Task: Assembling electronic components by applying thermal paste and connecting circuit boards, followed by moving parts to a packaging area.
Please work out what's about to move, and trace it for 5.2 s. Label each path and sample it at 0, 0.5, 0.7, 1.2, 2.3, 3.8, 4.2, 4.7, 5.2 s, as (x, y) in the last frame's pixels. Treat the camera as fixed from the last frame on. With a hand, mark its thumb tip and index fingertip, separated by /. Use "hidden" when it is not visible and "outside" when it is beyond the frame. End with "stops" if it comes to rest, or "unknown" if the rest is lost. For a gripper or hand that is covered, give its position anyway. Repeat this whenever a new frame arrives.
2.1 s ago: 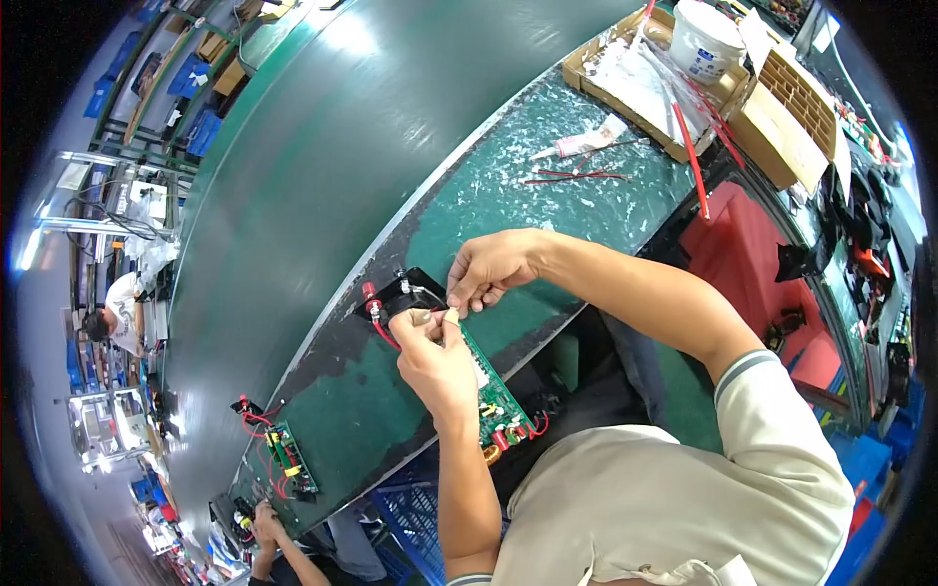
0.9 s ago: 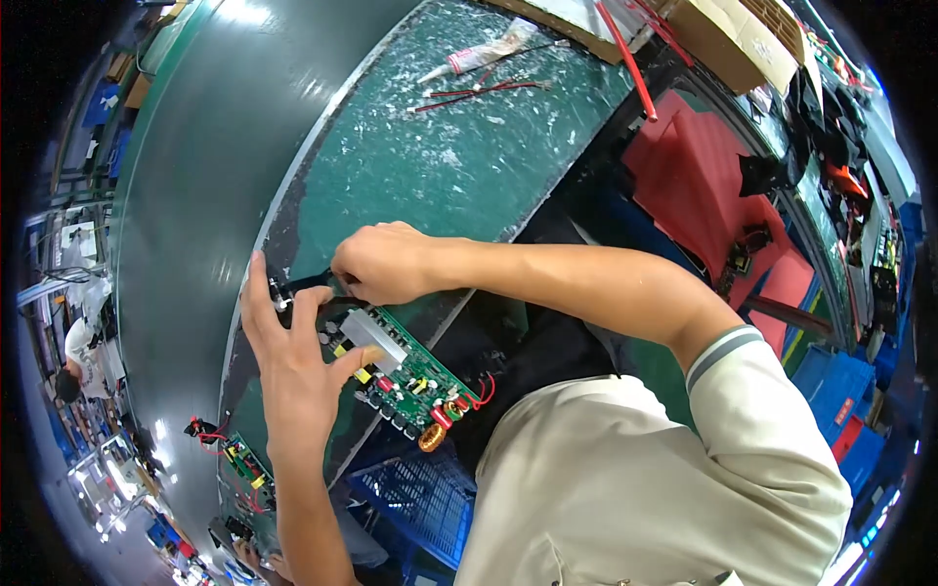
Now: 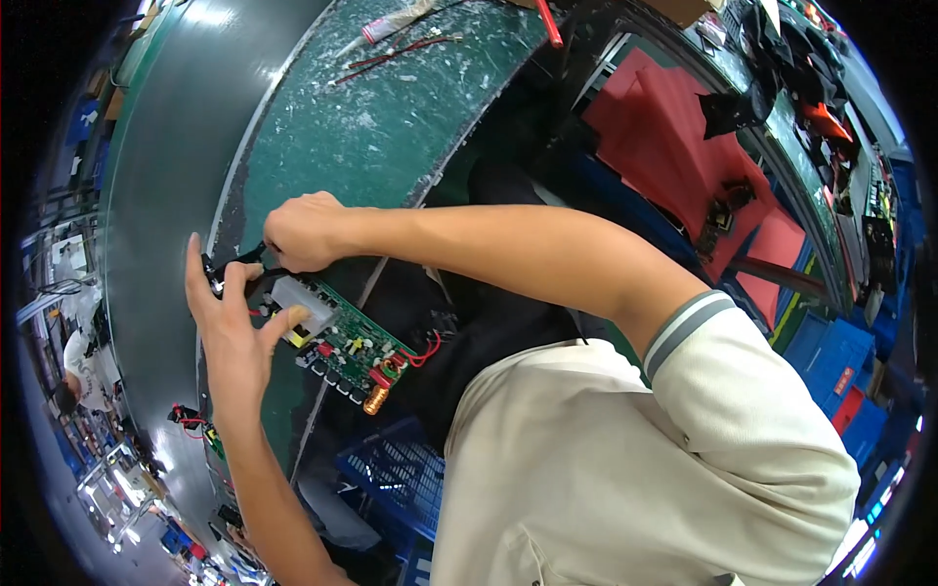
left hand: (291, 311)/(252, 270) (291, 310)/(251, 278) (292, 310)/(251, 275) (293, 311)/(253, 274) (299, 314)/(256, 276) (313, 334)/(250, 302) (448, 420)/(535, 371) (252, 521)/(253, 462) (197, 500)/(175, 490)
right hand: (292, 257)/(290, 251) (294, 264)/(290, 253) (295, 262)/(291, 251) (288, 263)/(287, 252) (298, 266)/(299, 258) (308, 256)/(318, 248) (307, 250)/(314, 242) stops

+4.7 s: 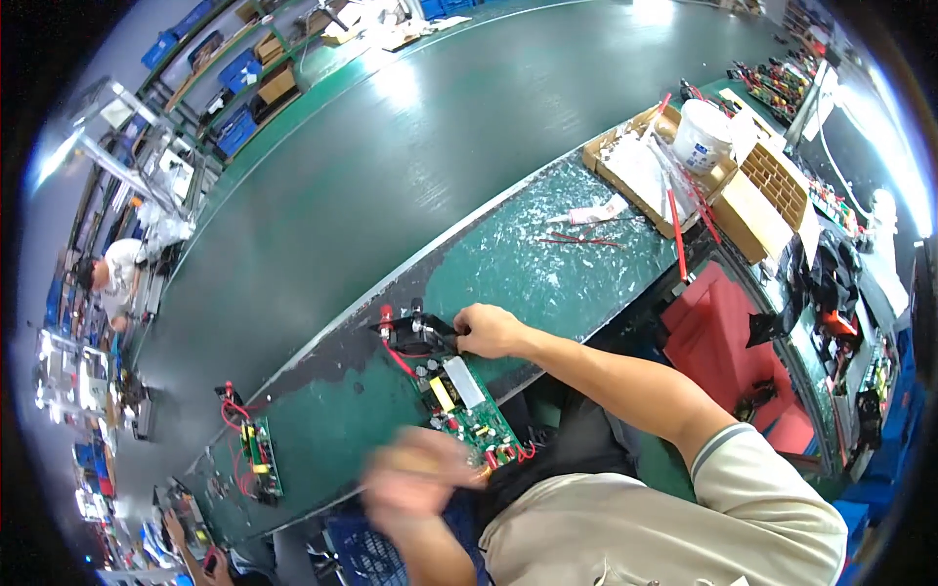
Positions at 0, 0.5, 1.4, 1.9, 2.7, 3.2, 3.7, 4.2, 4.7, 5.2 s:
left hand: (394, 514)/(435, 467) (269, 477)/(271, 456) (318, 466)/(323, 447) (291, 506)/(282, 494) (100, 341)/(112, 338) (106, 408)/(112, 398) (149, 415)/(157, 411) (143, 391)/(152, 381) (141, 422)/(149, 417) (247, 445)/(255, 437)
right hand: (462, 345)/(461, 338) (457, 343)/(458, 338) (451, 345)/(459, 340) (458, 345)/(461, 337) (439, 502)/(395, 488) (446, 491)/(384, 497) (415, 526)/(383, 484) (425, 539)/(409, 571) (430, 550)/(418, 583) (418, 551)/(375, 520)

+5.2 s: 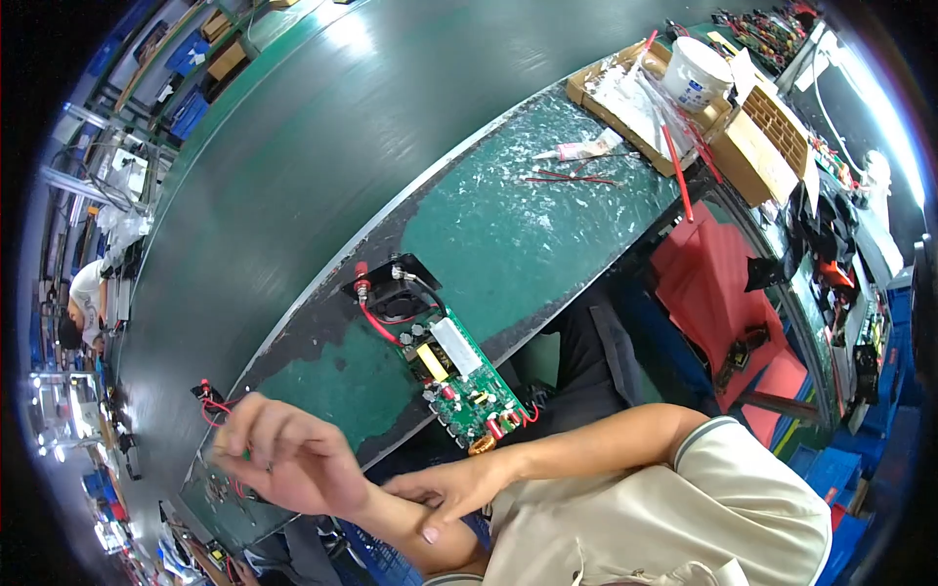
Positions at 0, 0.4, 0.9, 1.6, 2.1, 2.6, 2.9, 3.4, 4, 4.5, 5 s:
left hand: (223, 464)/(229, 453) (156, 437)/(176, 413) (113, 452)/(117, 437) (121, 433)/(141, 415) (429, 356)/(413, 331) (434, 348)/(423, 282) (438, 348)/(422, 288) (439, 349)/(434, 285) (438, 348)/(430, 291) (429, 344)/(434, 297) (431, 343)/(432, 296)
right hand: (431, 541)/(379, 507) (410, 520)/(374, 487) (401, 484)/(381, 494) (444, 533)/(426, 512) (472, 343)/(454, 326) (452, 310)/(445, 306) (456, 307)/(448, 304) (452, 311)/(452, 319) (450, 311)/(447, 313) (442, 315)/(440, 312) (434, 304)/(435, 300)

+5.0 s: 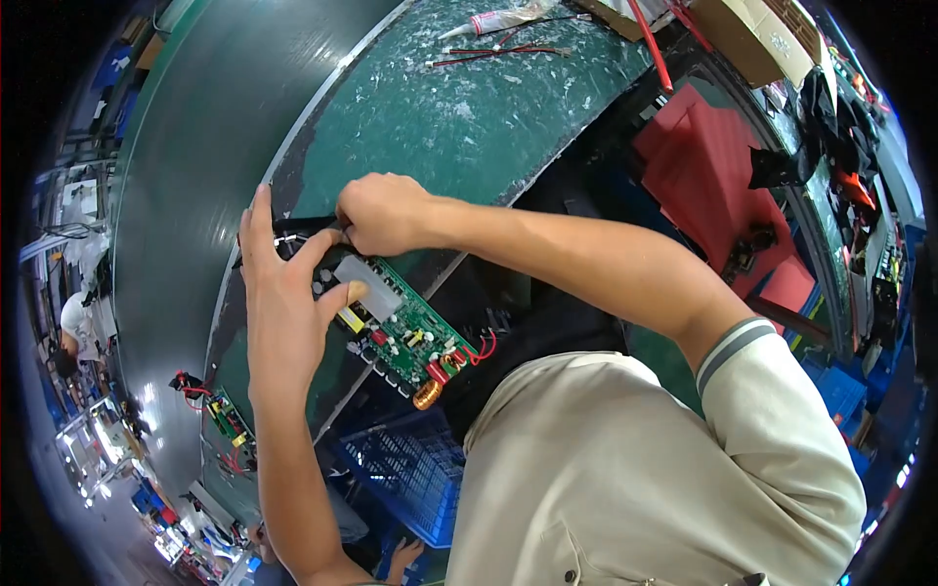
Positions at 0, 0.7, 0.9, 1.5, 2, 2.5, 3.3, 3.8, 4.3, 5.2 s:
white and pink paste tube: (500, 19) (500, 19) (500, 19) (500, 19) (500, 19) (500, 19) (500, 19) (398, 79) (347, 228) (400, 203)
left hand: (343, 289)/(330, 235) (342, 287)/(326, 230) (343, 286)/(325, 225) (342, 297)/(322, 243) (335, 293)/(320, 245) (341, 297)/(325, 251) (334, 301)/(308, 262) (434, 340)/(379, 288) (319, 253)/(271, 230) (357, 301)/(327, 257)
right hand: (352, 237)/(357, 230) (346, 237)/(348, 224) (345, 236)/(340, 228) (340, 243)/(346, 242) (326, 243)/(320, 234) (340, 244)/(355, 232) (409, 62)/(397, 43) (417, 109)/(408, 66) (394, 231)/(368, 185) (399, 197)/(389, 201)

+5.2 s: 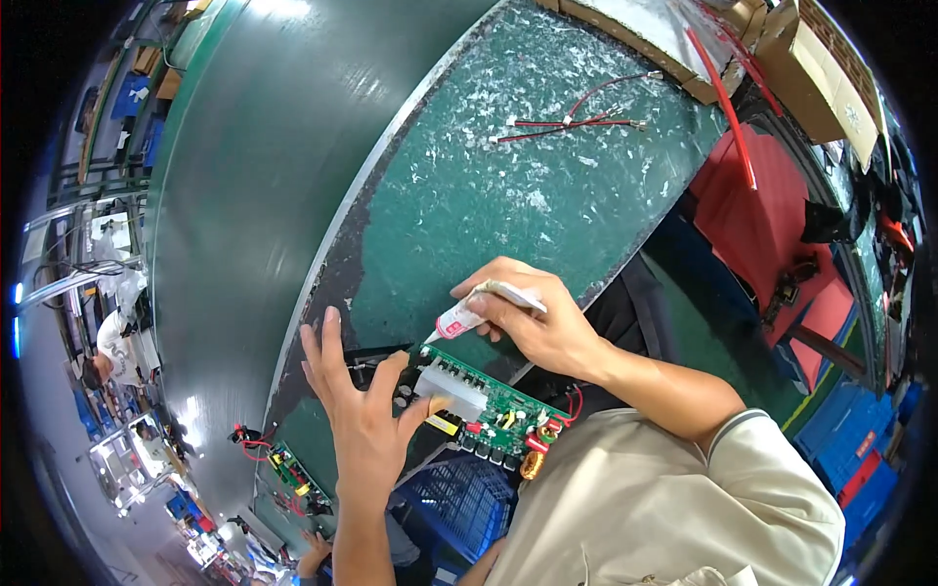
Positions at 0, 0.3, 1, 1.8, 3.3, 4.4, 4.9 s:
white and pink paste tube: (476, 308) (467, 310) (396, 352) (416, 348) (471, 314) stops
left hand: (435, 398)/(401, 357) (436, 397)/(399, 357) (386, 372)/(323, 327) (395, 367)/(322, 329) (452, 389)/(402, 358) stops
right hand: (475, 302)/(463, 302) (468, 303)/(456, 305) (470, 267)/(403, 281) (458, 274)/(420, 290) (486, 318)/(470, 306) (481, 331)/(464, 318) (483, 330)/(466, 311)

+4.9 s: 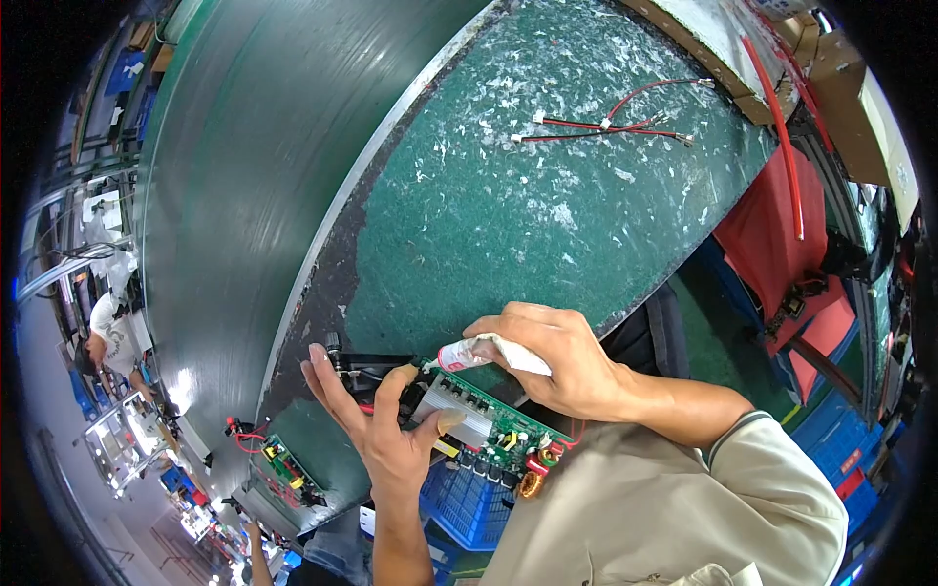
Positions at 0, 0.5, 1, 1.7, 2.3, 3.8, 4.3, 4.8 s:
green circuit board assembly with wired black end panels: (481, 428) (481, 428) (481, 428) (467, 438) (379, 420) (336, 519) stops
white and pink paste tube: (476, 352) (473, 352) (517, 266) (499, 73) stops
thin red and black wire with white connector: (601, 133) (601, 133) (601, 133) (601, 133) (601, 133) (420, 380) (433, 384) (400, 361)
left hand: (461, 413)/(405, 373) (462, 411)/(403, 373) (444, 415)/(380, 358) (352, 388)/(288, 333) (342, 458)/(296, 460) (410, 447)/(368, 411) (382, 432)/(346, 397) (385, 439)/(341, 432)
right hand: (493, 354)/(476, 334) (490, 351)/(474, 334) (542, 257)/(526, 239) (558, 443)/(560, 401) (429, 309)/(404, 253) (480, 352)/(450, 367) (448, 440)/(430, 430) (410, 379)/(406, 368)

